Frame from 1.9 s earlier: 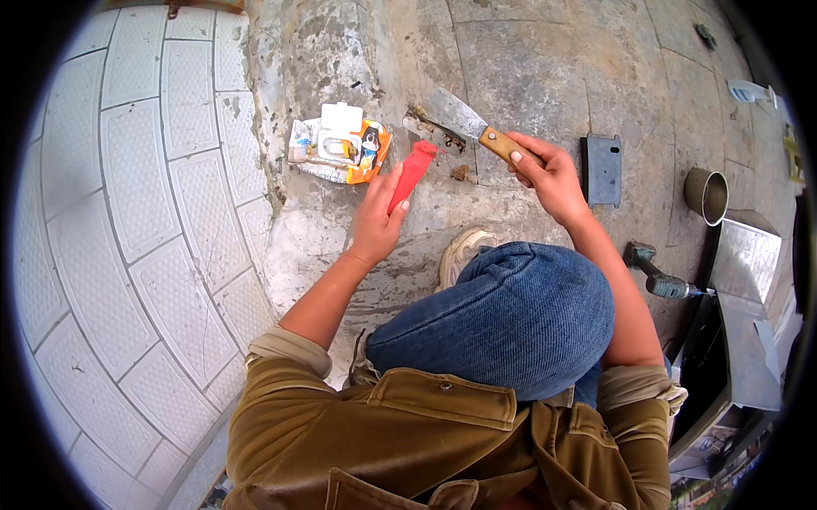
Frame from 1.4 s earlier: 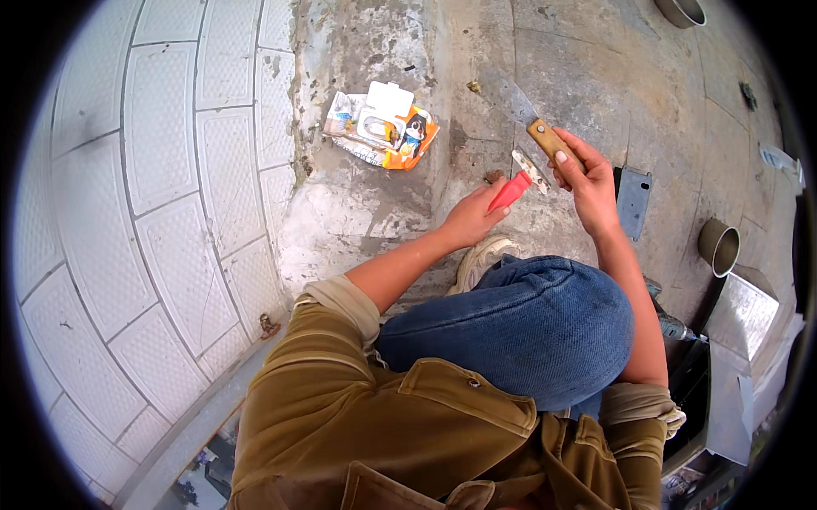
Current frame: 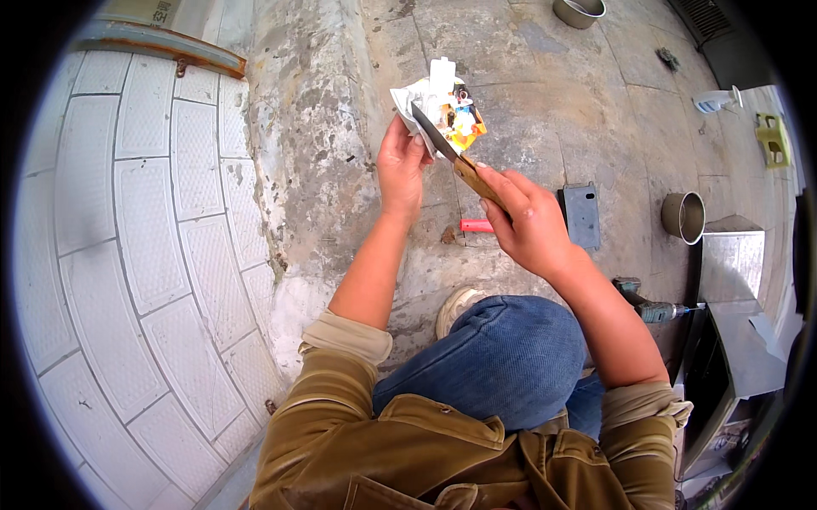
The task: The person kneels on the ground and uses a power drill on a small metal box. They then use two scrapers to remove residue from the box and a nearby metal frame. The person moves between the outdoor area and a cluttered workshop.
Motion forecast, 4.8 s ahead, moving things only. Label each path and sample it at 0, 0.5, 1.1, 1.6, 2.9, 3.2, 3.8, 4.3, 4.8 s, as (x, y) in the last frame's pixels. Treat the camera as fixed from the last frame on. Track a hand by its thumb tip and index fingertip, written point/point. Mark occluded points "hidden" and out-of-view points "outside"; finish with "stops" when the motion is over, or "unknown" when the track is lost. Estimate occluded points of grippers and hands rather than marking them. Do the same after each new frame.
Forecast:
red-handled scraper: (480, 226) (480, 226) (480, 226) (489, 221) (574, 221) (558, 207) (547, 207) (553, 212) (550, 216)
wooden-handled putty knife: (458, 162) (553, 181) (657, 243) (607, 302) (609, 227) (615, 224) (602, 202) (598, 206) (600, 213)
white and orange wipes packet: (440, 112) (488, 145) (479, 146) stops
left hand: (420, 131)/(414, 115) (434, 120)/(437, 113) (427, 150)/(419, 140) (468, 233)/(481, 211) (560, 230)/(573, 224) (543, 221)/(558, 212) (529, 217)/(544, 210) (536, 219)/(553, 214) (533, 224)/(549, 218)
right hand: (488, 206)/(480, 170) (588, 222)/(589, 189) (660, 274)/(660, 259) (610, 317)/(610, 309) (607, 241)/(609, 230) (614, 239)/(616, 229) (604, 218)/(602, 210) (599, 223)/(598, 211) (601, 228)/(601, 217)

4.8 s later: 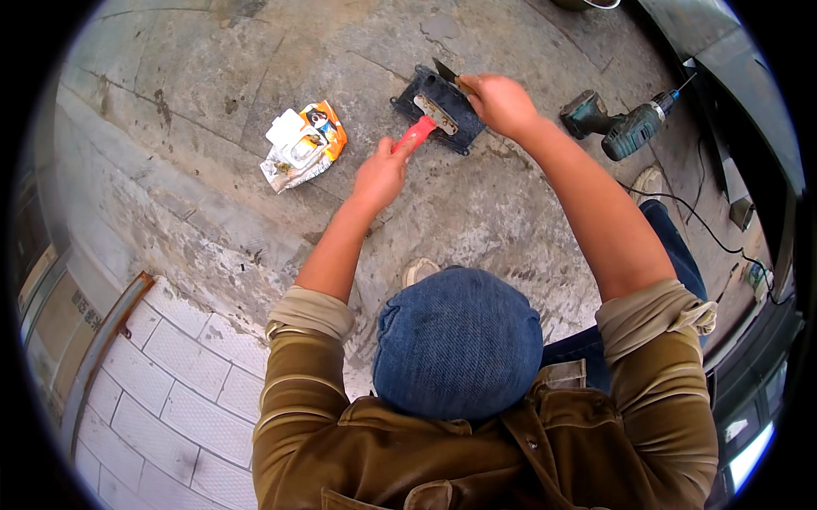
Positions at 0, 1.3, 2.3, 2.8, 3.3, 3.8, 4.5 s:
red-handled scraper: (423, 129) (441, 137) (388, 139) (395, 147) (419, 165) (394, 200) (394, 200)
wooden-handled putty knife: (458, 82) (503, 114) (500, 137) (490, 134) (455, 114) (412, 138) (354, 161)
white and orange wipes packet: (304, 147) (304, 147) (304, 147) (304, 147) (304, 147) (304, 147) (329, 126)
left hand: (406, 162)/(417, 139) (423, 166)/(435, 143) (379, 181)/(374, 151) (383, 192)/(381, 163) (399, 208)/(404, 179) (349, 209)/(343, 196) (311, 169)/(313, 166)
right hand: (476, 95)/(465, 83) (517, 129)/(509, 113) (527, 155)/(519, 138) (516, 154)/(509, 135) (486, 137)/(478, 117) (438, 157)/(434, 133) (380, 172)/(374, 149)

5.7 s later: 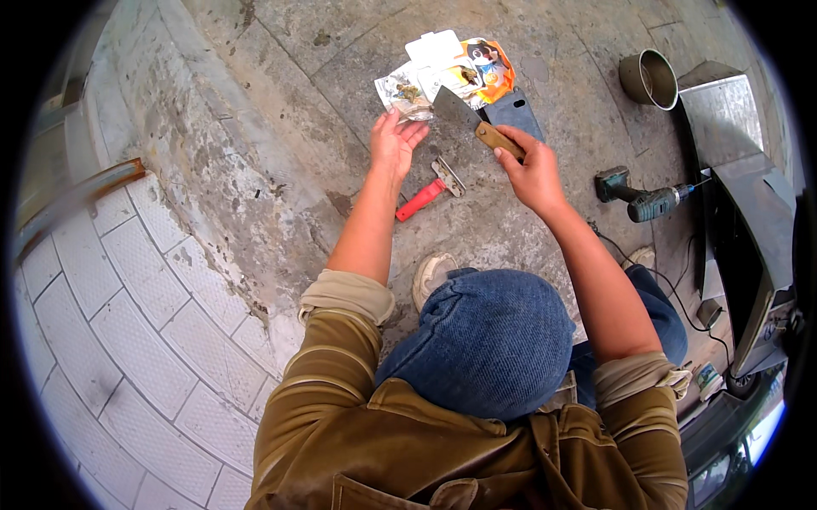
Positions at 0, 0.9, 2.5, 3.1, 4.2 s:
wooden-handled putty knife: (480, 129) (470, 137) (551, 218) hidden (559, 207)
left hand: (394, 108)/(403, 104) (431, 113)/(419, 105) (392, 131)/(388, 115) (705, 231)/(718, 193) (581, 401)/(593, 389)
right hand: (495, 151)/(497, 129) (492, 169)/(495, 144) (607, 280)/(614, 267) (664, 321)/(670, 302) (625, 390)/(635, 375)

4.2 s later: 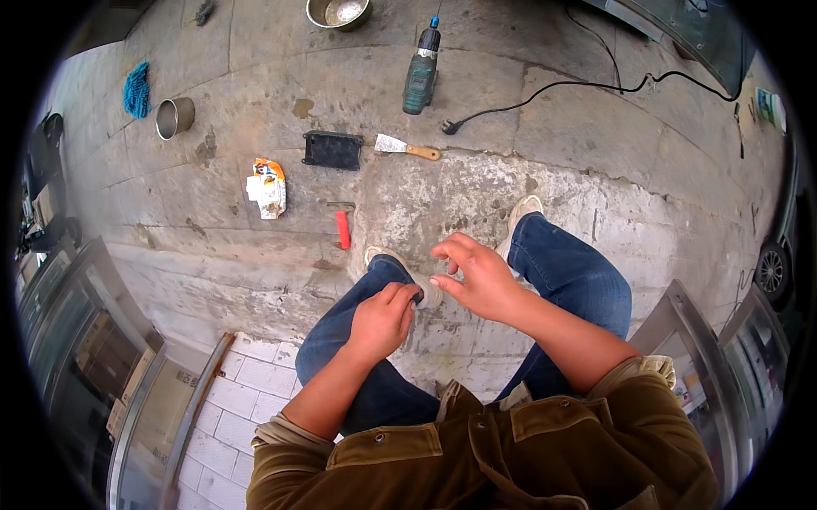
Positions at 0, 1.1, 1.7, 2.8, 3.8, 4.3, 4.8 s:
left hand: (411, 305)/(416, 291) (549, 107)/(539, 58) unknown
right hand: (440, 277)/(440, 259) (705, 382)/(708, 372) (768, 318)/(765, 315) (705, 415)/(698, 416) (634, 492)/(631, 490) (591, 490)/(586, 490) (546, 505)/(542, 503)

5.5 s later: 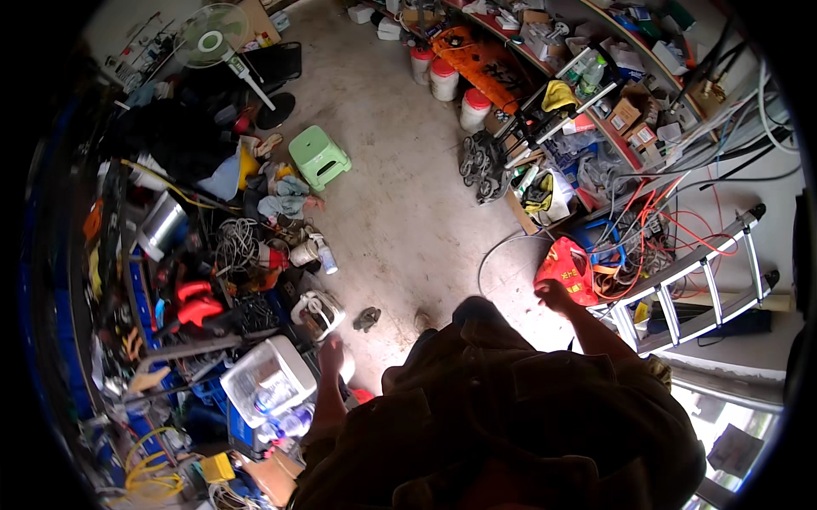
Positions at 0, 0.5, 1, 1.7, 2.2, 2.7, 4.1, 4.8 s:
left hand: (336, 343)/(335, 342) (332, 224)/(331, 224) (306, 147)/(308, 148) (300, 90)/(300, 92) (285, 76)/(286, 80) (277, 46)/(277, 49) (257, 12)/(257, 15) (267, 10)/(267, 12)
right hand: (531, 292)/(531, 288) (518, 167)/(519, 170) (466, 105)/(469, 108) (436, 44)/(437, 46) (376, 10)/(375, 11) outside outside outside

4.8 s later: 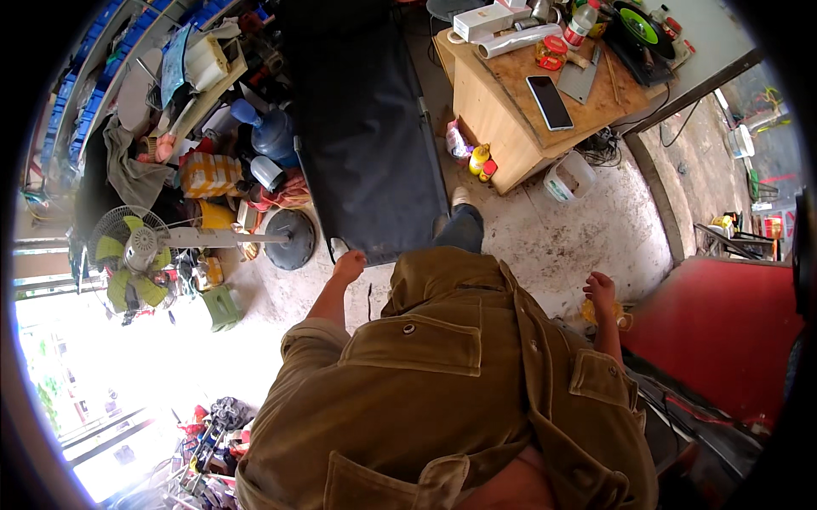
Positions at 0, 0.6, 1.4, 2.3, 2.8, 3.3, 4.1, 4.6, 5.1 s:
left hand: (362, 259)/(362, 257) (372, 248)/(372, 246) (372, 108)/(373, 108) (383, 93)/(382, 96) (407, 27)/(408, 30) outside outside stops
right hand: (589, 276)/(589, 271) (585, 269)/(585, 265) (547, 118)/(567, 103) (543, 116)/(564, 99) (542, 122)/(563, 107) (545, 144)/(568, 134) (551, 155)/(570, 142) (545, 122)/(568, 116) (465, 70)/(498, 75)

